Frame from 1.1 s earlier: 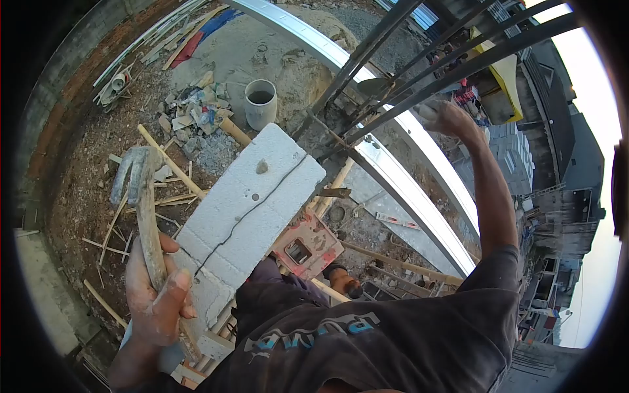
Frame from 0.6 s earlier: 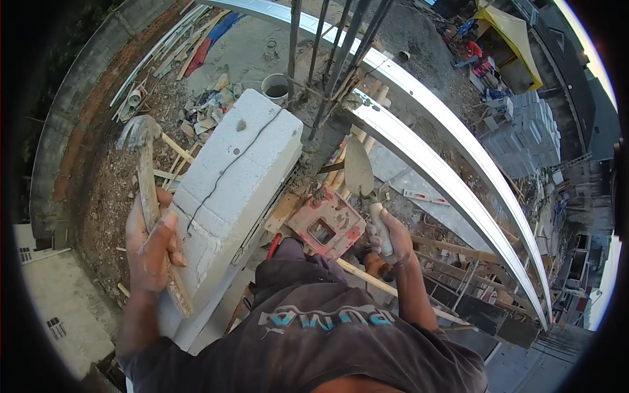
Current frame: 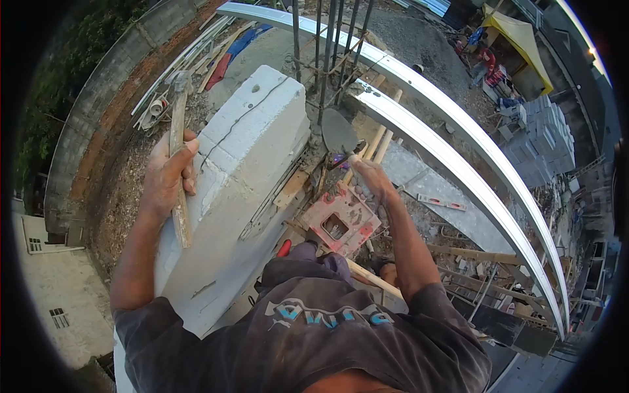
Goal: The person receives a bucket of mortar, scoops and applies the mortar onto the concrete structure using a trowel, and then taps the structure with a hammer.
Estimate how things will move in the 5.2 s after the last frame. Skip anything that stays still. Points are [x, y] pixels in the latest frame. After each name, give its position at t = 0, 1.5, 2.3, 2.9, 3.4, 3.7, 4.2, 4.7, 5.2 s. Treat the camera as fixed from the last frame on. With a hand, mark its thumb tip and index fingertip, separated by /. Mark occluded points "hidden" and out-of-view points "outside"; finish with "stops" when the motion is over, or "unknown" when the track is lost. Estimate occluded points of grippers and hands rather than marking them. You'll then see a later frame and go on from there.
masonry trowel with pale handle: [345, 145] [358, 156] [368, 74] [354, 65] [352, 70] [355, 66] [363, 65] [361, 67] [358, 70]
right hand: [355, 158]/[351, 168] [360, 180]/[351, 179] [390, 85]/[377, 74] [369, 62]/[367, 67] [367, 67]/[370, 71] [367, 68]/[369, 72] [378, 65]/[376, 69] [376, 76]/[369, 70] [370, 79]/[370, 82]

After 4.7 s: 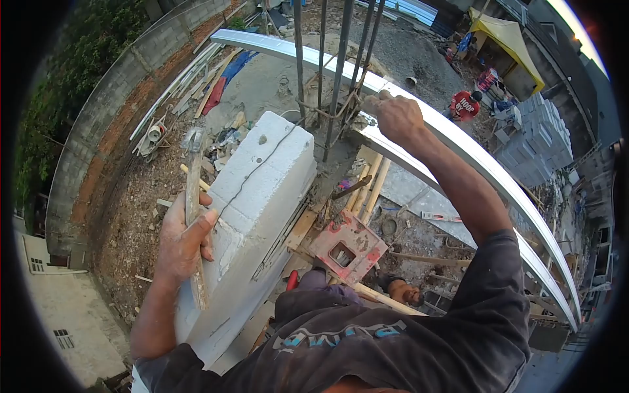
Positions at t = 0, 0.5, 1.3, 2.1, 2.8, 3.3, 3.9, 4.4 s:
claw hammer with wooden handle: [193, 206] [192, 205] [179, 210] [265, 100] [338, 291] [343, 286] [347, 282] [348, 365]
masonry trowel with pale handle: [367, 104] [363, 108] [421, 137] [415, 326] [329, 379] [330, 378] [315, 387] outside
left hand: [212, 212]/[207, 203] [210, 211]/[207, 202] [188, 192]/[194, 189] [285, 64]/[273, 84] [353, 287]/[336, 292] [355, 290]/[344, 288] [352, 288]/[345, 285] [339, 367]/[338, 360]
right hand: [382, 114]/[374, 107] [376, 117]/[376, 119] [424, 163]/[427, 153] [401, 340]/[403, 334] [318, 374]/[313, 375] [322, 371]/[313, 371] [313, 379]/[308, 377] outside/[346, 388]

